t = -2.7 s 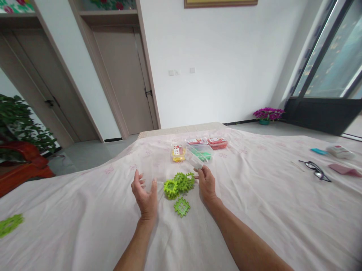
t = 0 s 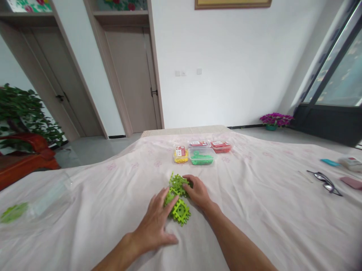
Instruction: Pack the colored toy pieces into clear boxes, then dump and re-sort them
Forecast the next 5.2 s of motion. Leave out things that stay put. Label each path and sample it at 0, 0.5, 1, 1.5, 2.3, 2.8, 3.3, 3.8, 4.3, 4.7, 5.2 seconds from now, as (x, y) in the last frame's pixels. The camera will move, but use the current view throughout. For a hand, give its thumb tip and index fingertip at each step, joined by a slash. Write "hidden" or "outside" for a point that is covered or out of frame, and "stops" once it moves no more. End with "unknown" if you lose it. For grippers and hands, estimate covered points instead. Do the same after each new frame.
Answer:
lime green toy pieces: (178, 197) (183, 180) (185, 181) (180, 183) (184, 180) (184, 182) (184, 183) (185, 182) (181, 196) stops
clear plastic clamshell box: (201, 157) (201, 157) (201, 157) (201, 157) (202, 157) (203, 161) (203, 164) (202, 166) (194, 162) (167, 183) (161, 182)
bright green gear pieces: (201, 160) (201, 160) (201, 160) (201, 160) (202, 159) (203, 165) (203, 167) (202, 168) (193, 164) (164, 185) (160, 184)
left hand: (175, 241)/(177, 197) (179, 185)/(174, 174) (187, 202)/(185, 182) (164, 180)/(164, 179) (188, 201)/(188, 185) (184, 200)/(184, 185) (200, 220)/(206, 207) (190, 202)/(197, 200) (182, 192)/(180, 180) (160, 177)/(161, 171) (158, 174)/(157, 172)
right hand: (184, 185)/(183, 177) (196, 173)/(194, 169) (199, 175)/(196, 170) (213, 168)/(214, 160) (216, 158)/(217, 155) (219, 167)/(216, 165) unknown

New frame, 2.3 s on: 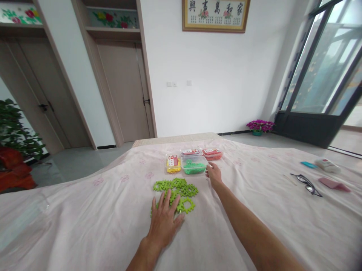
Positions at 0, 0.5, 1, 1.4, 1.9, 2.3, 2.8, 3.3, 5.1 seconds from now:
lime green toy pieces: (175, 192) (175, 194) (176, 195) (176, 195) (176, 208) stops
clear plastic clamshell box: (194, 165) (196, 170) (195, 172) (195, 175) (186, 171) (159, 196) (153, 195) (155, 196) (158, 191)
bright green gear pieces: (194, 168) (196, 174) (195, 176) (194, 177) (185, 174) (155, 198) (151, 198) (153, 198) (157, 193)
left hand: (181, 215)/(181, 197) (177, 214)/(177, 197) (194, 235)/(199, 220) (183, 215)/(190, 212) (174, 205)/(172, 192) (151, 191)/(152, 184) (149, 187)/(148, 184) (151, 188)/(148, 184) (166, 203)/(148, 183)
right hand: (207, 166)/(208, 163) (211, 175)/(208, 173) unknown

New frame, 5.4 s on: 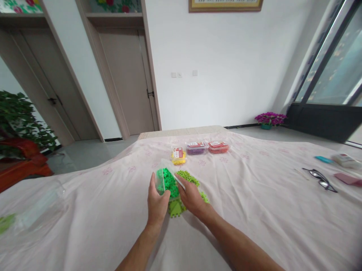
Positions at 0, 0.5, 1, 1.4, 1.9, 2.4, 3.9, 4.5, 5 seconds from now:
lime green toy pieces: (181, 199) (181, 199) (181, 199) (181, 199) (181, 199) (181, 199) (169, 187) (174, 200) (179, 201)
clear plastic clamshell box: (168, 182) (169, 180) (168, 175) (170, 172) (168, 165) (168, 175) (98, 191) stops
bright green gear pieces: (168, 184) (166, 184) (165, 186) (170, 192) (174, 202) (174, 202) (170, 200) (173, 196) (180, 194)
left hand: (167, 190)/(154, 173) (157, 185)/(153, 173) unknown
right hand: (178, 186)/(172, 174) (186, 179)/(178, 176) (195, 171)/(192, 164) (197, 171)/(195, 169) (199, 170)/(196, 165) (176, 176)/(177, 171) (170, 208)/(171, 179) (185, 175)/(183, 169) (187, 179)/(187, 172)

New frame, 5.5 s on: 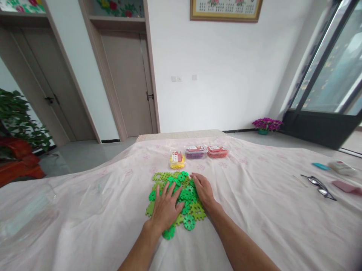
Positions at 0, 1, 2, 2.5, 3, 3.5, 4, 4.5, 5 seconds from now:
lime green toy pieces: (180, 202) (175, 217) stops
bright green gear pieces: (182, 198) (183, 195) (169, 225) stops
clear labeled clamshell box: (195, 152) (195, 151) (195, 160) (199, 178) (175, 190) (167, 185) (168, 185) (170, 185) (171, 185)
purple toy pieces: (195, 155) (192, 154) (195, 163) (198, 184) (176, 198) (164, 193) (165, 194) (165, 194) (169, 195)
left hand: (183, 202)/(183, 188) (168, 195)/(167, 185) (168, 194)/(167, 188) (170, 194)/(168, 181) (165, 193)/(158, 175) (171, 193)/(151, 175) (171, 194)/(152, 176) (172, 193)/(154, 177) (167, 192)/(158, 179)
right hand: (193, 177)/(189, 175) (193, 159)/(190, 155) (207, 162)/(202, 160) (212, 172)/(216, 174) (189, 178)/(191, 177) (165, 198)/(165, 186) (169, 199)/(165, 189) (171, 193)/(168, 188) (171, 194)/(166, 188)

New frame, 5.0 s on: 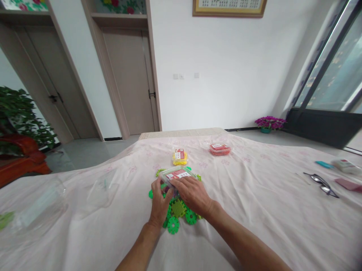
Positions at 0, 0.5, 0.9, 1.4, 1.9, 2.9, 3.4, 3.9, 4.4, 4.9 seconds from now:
clear labeled clamshell box: (176, 180) (180, 180) (178, 180) (179, 184) (175, 175) (166, 165) (168, 176) (112, 248) (98, 249) (67, 251)
purple toy pieces: (173, 190) (173, 190) (173, 192) (177, 188) (165, 176) (179, 192) stops
left hand: (171, 187)/(162, 175) (171, 187)/(167, 173) (173, 185)/(170, 174) (169, 188)/(166, 180) (152, 180)/(148, 173) (144, 176)/(133, 171) (149, 178)/(149, 176) (86, 228)/(95, 222) unknown
right hand: (175, 189)/(170, 183) (177, 189)/(169, 182) (175, 192)/(168, 186) (185, 182)/(176, 175) (214, 159)/(213, 152) (210, 158)/(212, 153) (191, 165)/(186, 166) (200, 173)/(198, 171) (204, 173)/(202, 170) (188, 183)/(188, 168)

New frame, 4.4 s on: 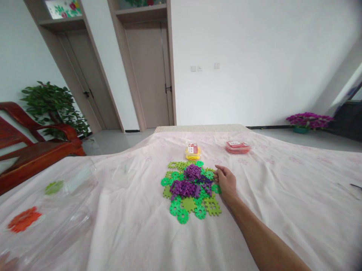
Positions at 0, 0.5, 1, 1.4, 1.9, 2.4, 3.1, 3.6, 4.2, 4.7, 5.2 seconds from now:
lime green toy pieces: (189, 204) (189, 204) (189, 204) (189, 204) (189, 204) (189, 204) (195, 212) (209, 207) (192, 208) (195, 211) (199, 213)
bright green gear pieces: (187, 202) (187, 202) (187, 202) (187, 202) (187, 202) (187, 202) (191, 206) (201, 206) (190, 201) (189, 204) (198, 200)
clear labeled clamshell box: (120, 216) (99, 209) stops
right hand: (217, 170)/(216, 166) (200, 177)/(201, 163) (204, 173)/(202, 173) (211, 171)/(209, 165) (210, 173)/(209, 165) (205, 172)/(207, 164) (212, 169)/(209, 166) (213, 168)/(207, 168) (211, 170)/(207, 167) (202, 175)/(199, 168) (214, 169)/(209, 167)

